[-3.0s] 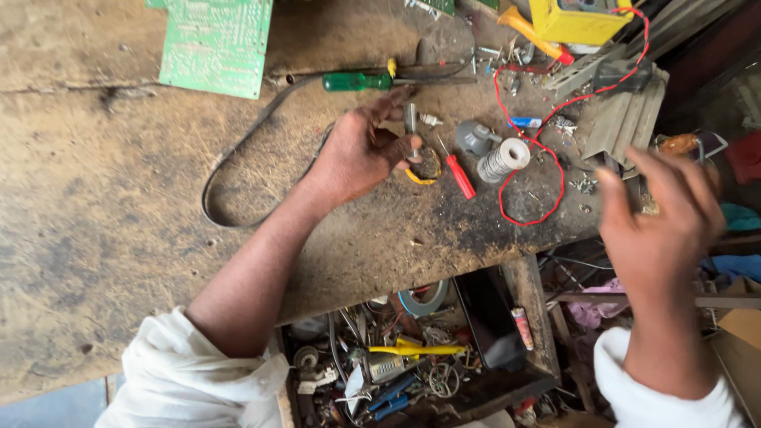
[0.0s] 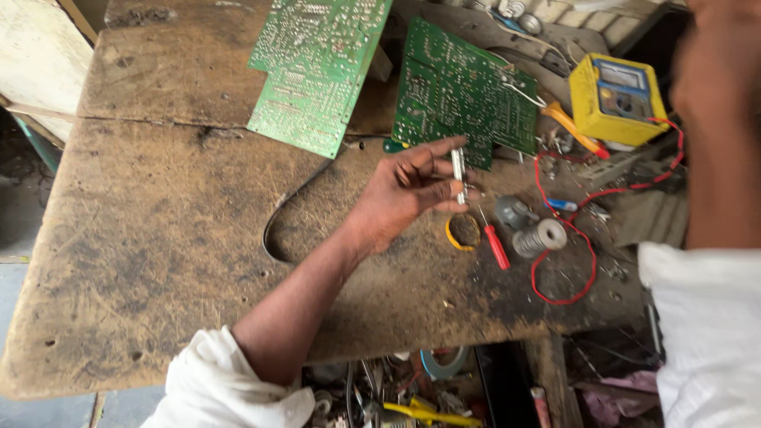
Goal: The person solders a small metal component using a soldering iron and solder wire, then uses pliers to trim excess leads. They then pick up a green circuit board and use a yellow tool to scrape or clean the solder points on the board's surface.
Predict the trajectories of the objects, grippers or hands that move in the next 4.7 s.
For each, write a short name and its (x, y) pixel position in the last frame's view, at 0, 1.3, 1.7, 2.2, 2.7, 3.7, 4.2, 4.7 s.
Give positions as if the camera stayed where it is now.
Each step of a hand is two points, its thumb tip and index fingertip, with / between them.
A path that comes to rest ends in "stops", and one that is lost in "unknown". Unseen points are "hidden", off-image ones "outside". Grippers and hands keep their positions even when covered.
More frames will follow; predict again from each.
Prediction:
small grey rectangular chip with pins: (459, 175) (447, 164) (461, 181) (463, 182) (465, 185) (469, 200) stops
blue-handled needle-nose pliers: hidden (491, 267) (502, 255) (484, 251) stops
left hand: (456, 188)/(464, 135) (449, 180)/(456, 127) (457, 194)/(471, 143) (458, 197)/(472, 144) (459, 201)/(474, 150) (462, 215)/(480, 167) (463, 221)/(481, 172) (464, 222)/(478, 174)
right hand: outside (481, 313)/(462, 280) (491, 280)/(482, 244) (475, 271)/(471, 247) (474, 264)/(474, 247) (476, 269)/(473, 257) (474, 273)/(480, 261) (476, 270)/(481, 248)

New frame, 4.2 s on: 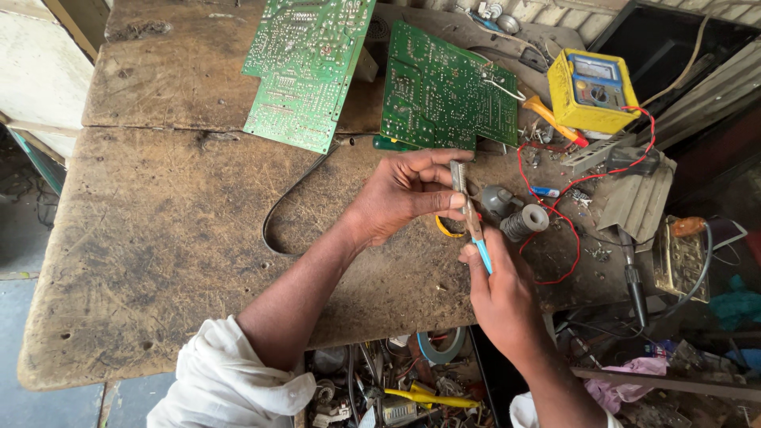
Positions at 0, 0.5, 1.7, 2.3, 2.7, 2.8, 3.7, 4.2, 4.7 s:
small grey rectangular chip with pins: (459, 182) (457, 184) (456, 190) (455, 186) (455, 186) (455, 188) (447, 172) (443, 173) (439, 162)
blue-handled needle-nose pliers: (476, 232) (476, 228) (475, 233) (476, 237) (475, 239) (475, 239) (478, 234) (480, 239) (453, 247)
left hand: (457, 200)/(471, 155) (457, 202)/(468, 158) (456, 205)/(467, 166) (450, 200)/(462, 154) (450, 200)/(462, 154) (451, 202)/(464, 156) (449, 185)/(457, 138) (438, 169)/(457, 150) (431, 169)/(436, 122)
right hand: (470, 249)/(474, 238) (471, 247)/(474, 226) (467, 253)/(476, 249) (468, 256)/(478, 253) (467, 257)/(477, 250) (467, 257)/(478, 249) (473, 256)/(476, 238) (475, 258)/(468, 232) (451, 272)/(431, 253)

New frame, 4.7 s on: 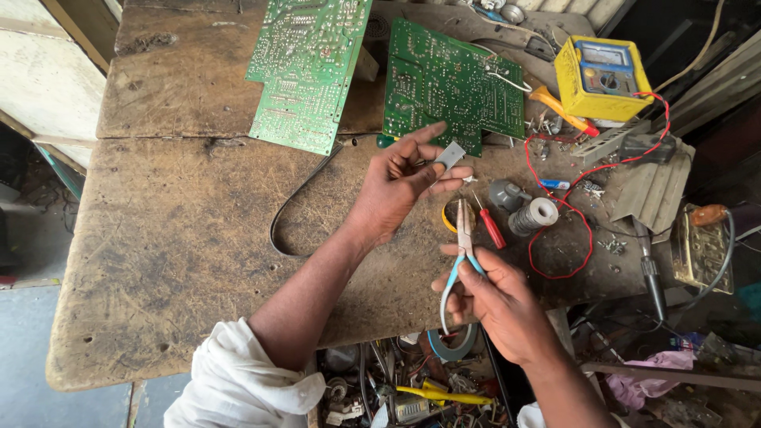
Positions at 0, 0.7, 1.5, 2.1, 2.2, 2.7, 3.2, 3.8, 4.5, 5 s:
small grey rectangular chip with pins: (448, 158) (445, 175) (448, 186) (451, 192) (451, 193) (450, 195) (445, 176) (465, 176) (447, 156) (449, 164)
blue-handled needle-nose pliers: (465, 243) (457, 237) (464, 234) (465, 231) (464, 230) (464, 233) (476, 244) (480, 242) (491, 228) (471, 233)
left hand: (440, 165)/(443, 118) (447, 177)/(451, 146) (449, 181)/(457, 163) (451, 184)/(460, 164) (453, 183)/(462, 164) (451, 184)/(461, 167) (438, 166)/(440, 151) (448, 179)/(449, 171) (435, 165)/(442, 162) (437, 168)/(434, 150)
right hand: (464, 268)/(444, 249) (458, 259)/(437, 243) (465, 249)/(444, 246) (467, 245)/(444, 233) (465, 245)/(443, 235) (463, 247)/(444, 233) (484, 260)/(455, 244) (484, 256)/(460, 239) (489, 245)/(470, 225) (473, 251)/(450, 232)

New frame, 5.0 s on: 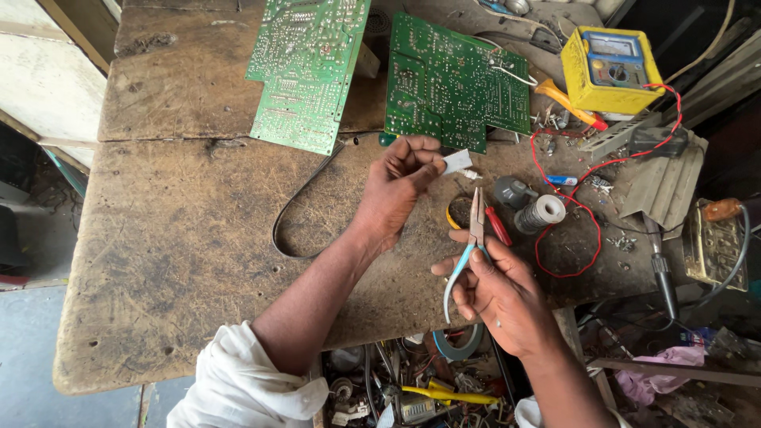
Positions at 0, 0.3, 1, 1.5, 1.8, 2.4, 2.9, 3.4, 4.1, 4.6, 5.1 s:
small grey rectangular chip with pins: (453, 163) (451, 164) (448, 173) (451, 175) (452, 177) (458, 182) (463, 192) stops
blue-handled needle-nose pliers: (477, 234) (469, 236) (463, 230) (463, 229) (467, 227) (471, 221) (476, 215) stops
left hand: (441, 168)/(438, 149) (443, 173)/(439, 146) (448, 178)/(455, 136) (450, 176)/(461, 159) (452, 181)/(460, 157) (458, 187)/(464, 166) (460, 196)/(473, 153) stops
right hand: (478, 252)/(455, 232) (472, 257)/(449, 235) (467, 251)/(445, 232) (466, 246)/(446, 225) (468, 242)/(445, 228) (473, 238)/(453, 228) (480, 230)/(454, 224) stops

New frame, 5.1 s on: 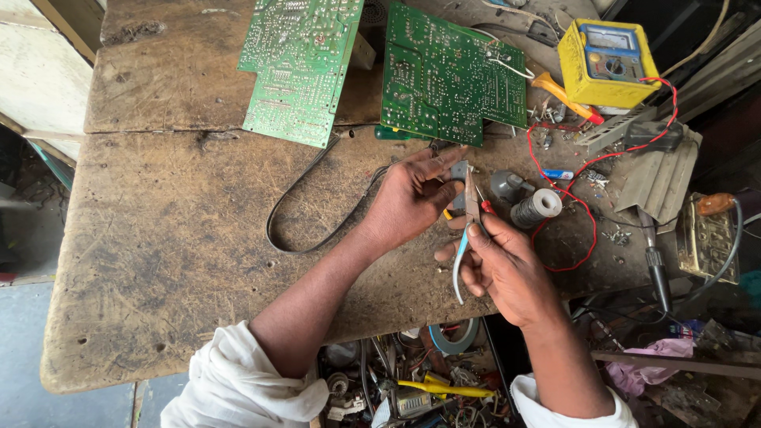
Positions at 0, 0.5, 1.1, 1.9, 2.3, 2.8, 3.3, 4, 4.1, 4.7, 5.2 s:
small grey rectangular chip with pins: (458, 185) (461, 189) (461, 187) (459, 189) (455, 185) (454, 171) (473, 217) (534, 358) (507, 262) (485, 202) (485, 203)
blue-handled needle-nose pliers: (472, 210) (474, 212) (474, 208) (472, 208) (493, 212) (484, 284) (450, 250) stops
left hand: (457, 192)/(468, 150) (461, 196)/(472, 153) (461, 196)/(472, 151) (455, 197)/(467, 157) (447, 191)/(459, 164) (451, 172)/(462, 133) (466, 210)/(482, 178) (457, 175)/(462, 177) (462, 187)/(469, 191) (467, 209)/(483, 185) (466, 194)/(481, 174)
right hand: (477, 227)/(453, 225) (476, 228)/(456, 214) (480, 222)/(455, 215) (475, 226)/(455, 227) (497, 231)/(470, 222) (484, 310)/(496, 278) (483, 251)/(513, 205) (542, 317)/(580, 313) (510, 271)/(540, 255) (487, 224)/(503, 201) (498, 227)/(490, 210)

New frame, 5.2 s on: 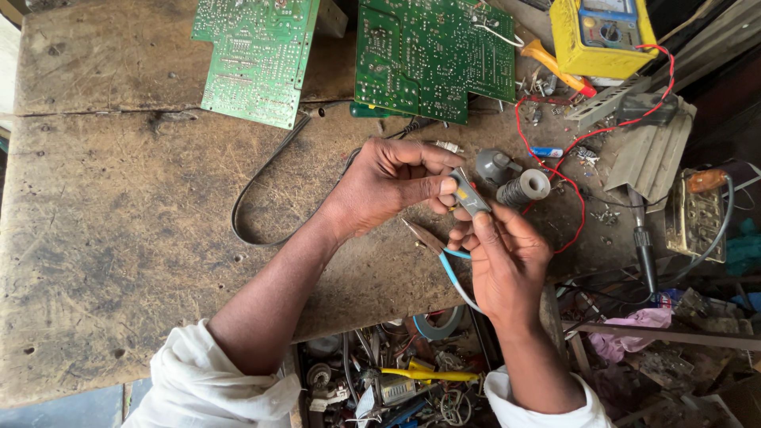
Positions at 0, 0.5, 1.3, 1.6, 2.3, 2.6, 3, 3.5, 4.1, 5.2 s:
small grey rectangular chip with pins: (470, 194) (457, 199) (459, 194) (459, 197) (451, 209) (453, 208) (453, 211) (449, 214) (454, 209) (610, 156)
left hand: (449, 185)/(465, 163) (452, 182)/(466, 168) (457, 189)/(469, 162) (458, 187)/(470, 174) (461, 195)/(472, 183) (464, 195)/(474, 184) (463, 196)/(473, 189) (462, 197)/(474, 189) (465, 193)/(478, 177) (415, 139)/(416, 134)
right hand: (484, 219)/(476, 201) (460, 229)/(466, 205) (462, 223)/(462, 201) (454, 227)/(464, 201) (454, 224)/(446, 220) (471, 214)/(449, 222) (480, 216)/(455, 219) (451, 228)/(482, 188) (435, 234)/(478, 192) (579, 183)/(625, 148)

